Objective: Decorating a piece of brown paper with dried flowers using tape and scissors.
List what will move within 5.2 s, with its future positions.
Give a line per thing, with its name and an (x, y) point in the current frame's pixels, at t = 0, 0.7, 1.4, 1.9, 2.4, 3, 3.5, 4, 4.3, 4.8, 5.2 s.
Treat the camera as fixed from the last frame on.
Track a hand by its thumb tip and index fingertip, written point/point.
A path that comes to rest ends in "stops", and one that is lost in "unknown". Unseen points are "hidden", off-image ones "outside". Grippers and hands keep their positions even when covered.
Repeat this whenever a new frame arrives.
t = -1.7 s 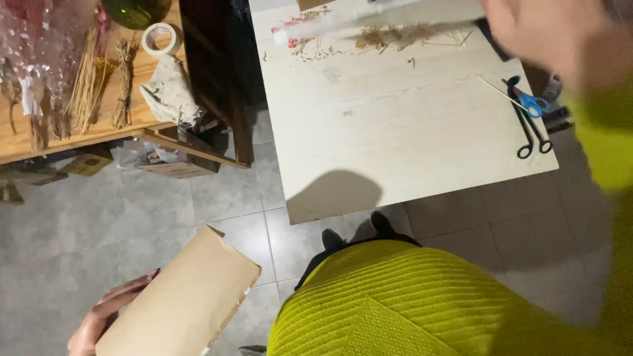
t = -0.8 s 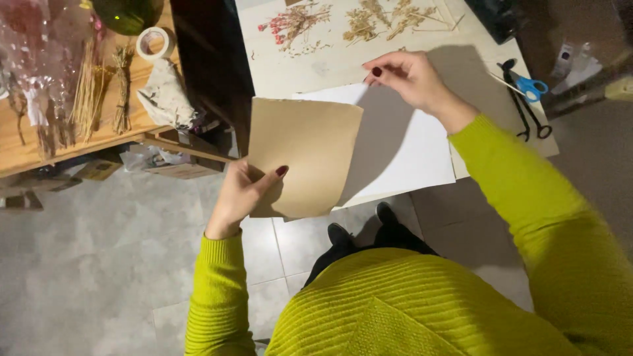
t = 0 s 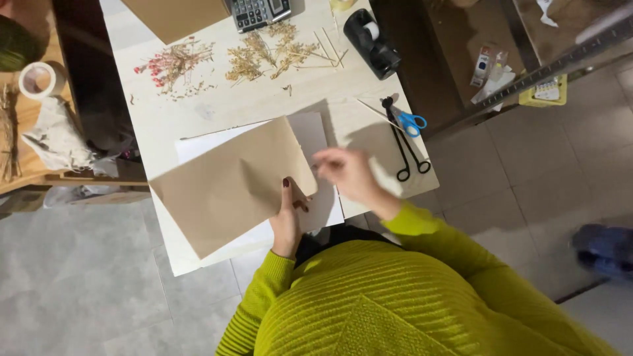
brown paper sheet: (232, 185) (209, 176) (191, 183) (191, 179) (198, 178) (204, 177) (218, 184) (215, 190) (216, 189) (221, 191) (230, 191)
blue-handled scissors: (408, 121) (424, 110) (318, 200) (314, 200) (314, 199) (315, 195) (319, 197) (320, 203) (322, 202) (318, 201) (316, 200)
left hand: (285, 182)/(294, 184) (288, 169)/(289, 166) (289, 177)/(280, 171) (284, 176)/(282, 173) (289, 180)/(290, 177) (296, 184)/(292, 176) (287, 191)/(296, 194) (287, 194)/(296, 195) (289, 198)/(301, 199) (293, 202)/(303, 204) (295, 205)/(304, 205)
right hand: (326, 159)/(323, 151) (415, 133)/(416, 133) (324, 214)/(331, 218) (327, 218)/(329, 220) (326, 215)/(330, 216) (326, 206)/(328, 211) (330, 200)/(327, 201) (331, 201)/(322, 195) (331, 201)/(321, 190) (332, 195)/(320, 181) (335, 187)/(322, 176)

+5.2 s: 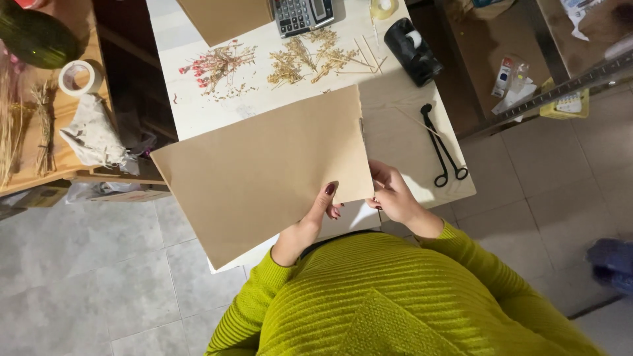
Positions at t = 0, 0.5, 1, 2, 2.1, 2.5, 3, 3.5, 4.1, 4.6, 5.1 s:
brown paper sheet: (267, 173) (273, 177) (288, 158) (295, 132) (304, 140) (308, 151) (310, 152) (304, 134) (299, 158) (299, 147) (299, 147)
blue-handled scissors: (371, 173) (376, 168) (383, 153) (393, 134) (370, 132) stops
left hand: (331, 189)/(338, 190) (336, 193)/(343, 198) (345, 177)/(349, 180) (319, 177)/(324, 173) (317, 192)/(324, 188) (277, 176)/(282, 171) (279, 168)/(277, 165) (289, 169)/(294, 163) (297, 165)/(284, 155) (304, 166)/(302, 150) (305, 167)/(301, 150)
right hand: (365, 177)/(352, 166) (369, 168)/(351, 157) (372, 144)/(358, 137) (402, 151)/(408, 150) (394, 138)/(394, 135) (349, 143)/(350, 139) (347, 148)/(348, 139) (329, 162)/(331, 140) (314, 181)/(314, 150) (311, 186)/(314, 153) (318, 179)/(317, 157)

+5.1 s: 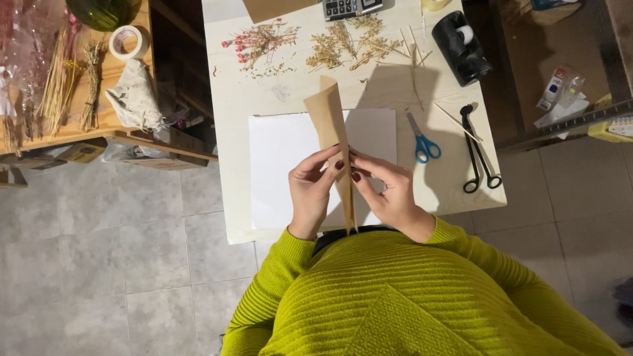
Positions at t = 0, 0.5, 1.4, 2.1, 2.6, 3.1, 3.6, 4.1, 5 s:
brown paper sheet: (337, 143) (330, 139) (328, 138) (311, 129) (331, 150) (276, 118) (294, 127) (291, 163) (318, 172)
stack of brown paper sheets: hidden (359, 140) (357, 131) (394, 117) (375, 125) (380, 79) (363, 2) (344, 12) (344, 12)
left hand: (340, 163)/(338, 146) (340, 168)/(341, 151) (347, 168)/(338, 149) (304, 155)/(306, 151) (326, 158)/(323, 148) (265, 137)/(261, 125) (269, 149)/(272, 137) (301, 125)/(327, 111) (304, 150)/(283, 156)
right hand: (353, 177)/(355, 155) (364, 165)/(363, 161) (357, 173)/(352, 160) (403, 143)/(404, 143) (367, 156)/(372, 131) (402, 97)/(401, 90) outside (339, 169)/(340, 172) (344, 183)/(361, 190)

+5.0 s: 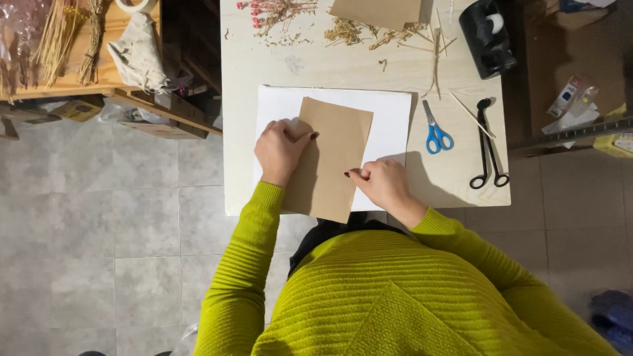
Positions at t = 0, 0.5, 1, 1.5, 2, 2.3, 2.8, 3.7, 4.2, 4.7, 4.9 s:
stack of brown paper sheets: (378, 8) (378, 8) (378, 8) outside outside stops
bushy beige dried flower sprig: hidden hidden hidden hidden (400, 44) (402, 46) (387, 34) (361, 38) (386, 42) (447, 36) (433, 31)
left hand: (312, 135)/(290, 139) (270, 154)/(260, 158) (306, 177)/(292, 147) (304, 162)/(303, 143) (373, 67)/(377, 60) (360, 68)/(363, 64) (377, 62)/(376, 58) (351, 54)/(351, 49) (377, 77)/(377, 71) (379, 67)/(378, 64) (384, 74)/(388, 69)
right hand: (350, 172)/(366, 181) (389, 156)/(393, 150) (381, 35)/(385, 16) (404, 3)/outside (416, 46)/(419, 36) (426, 56)/(426, 55) (384, 60)/(384, 53) (401, 63)/(405, 55) (388, 69)/(385, 62) (429, 51)/(423, 53) (426, 58)/(422, 52)

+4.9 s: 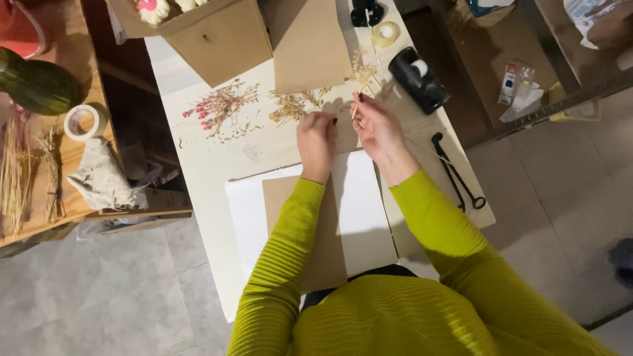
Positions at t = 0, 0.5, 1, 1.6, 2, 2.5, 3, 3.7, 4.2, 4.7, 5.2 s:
bushy beige dried flower sprig: (362, 76) (344, 116) (344, 117) (329, 131) (318, 134) (310, 149) (304, 168) (302, 170) (301, 160) (320, 128) (302, 147)
small beige dried flower sprig: hidden (322, 103) (303, 146) (285, 171) (261, 171) (258, 189) (268, 195) (262, 184) (256, 196) stops
left hand: (331, 122)/(332, 117) (331, 138)/(332, 127) (327, 147)/(321, 144) (313, 163)/(311, 159) (295, 165)/(296, 159) (275, 190)/(273, 191) (280, 192)/(275, 196) (284, 188)/(277, 195) (289, 187)/(286, 180) (318, 158)/(309, 139) (308, 181)/(298, 168)
right hand: (364, 100)/(359, 96) (350, 138)/(348, 128) (339, 142)/(331, 139) (324, 157)/(316, 155) (314, 156)/(304, 155) (318, 166)/(312, 162) (309, 183)/(304, 179) (310, 183)/(305, 181) (311, 177)/(305, 171) (326, 148)/(321, 144) (315, 164)/(311, 161)

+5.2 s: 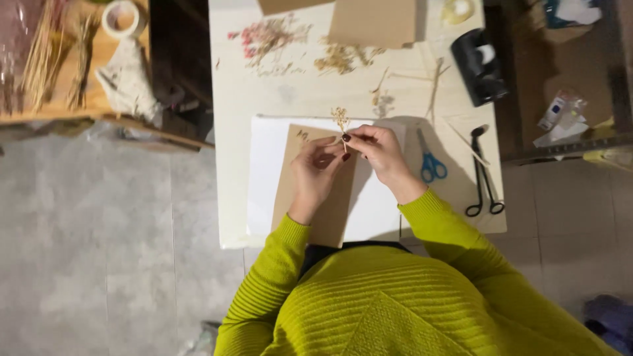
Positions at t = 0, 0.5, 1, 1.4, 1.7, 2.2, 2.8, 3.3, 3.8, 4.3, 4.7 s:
brown paper sheet: (318, 188) (318, 188) (318, 188) (318, 188) (318, 188) (318, 188) (311, 186) (309, 178) stops
bushy beige dried flower sprig: (341, 121) (371, 84) (342, 184) (330, 171) (323, 170) (324, 161) (321, 157) (307, 135) (295, 136) stops
small beige dried flower sprig: (303, 135) (303, 135) (303, 135) (303, 135) (303, 135) (303, 135) (287, 162) (280, 142) (283, 135) stops
left hand: (339, 156)/(333, 139) (358, 116)/(363, 113) (320, 182)/(325, 168) (316, 186)/(321, 174) (312, 189)/(312, 174) (318, 185)/(316, 175) (317, 201)/(309, 175) (305, 186)/(297, 159) (298, 182)/(294, 157) stops
right hand: (349, 141)/(346, 137) (381, 103)/(379, 99) (374, 131)/(366, 124) (349, 200)/(334, 155) (357, 158)/(360, 126) (324, 178)/(322, 173) (334, 161)/(326, 152) (317, 155)/(316, 149) (304, 152)/(304, 147) (301, 150)/(304, 148) (299, 149)/(307, 147)

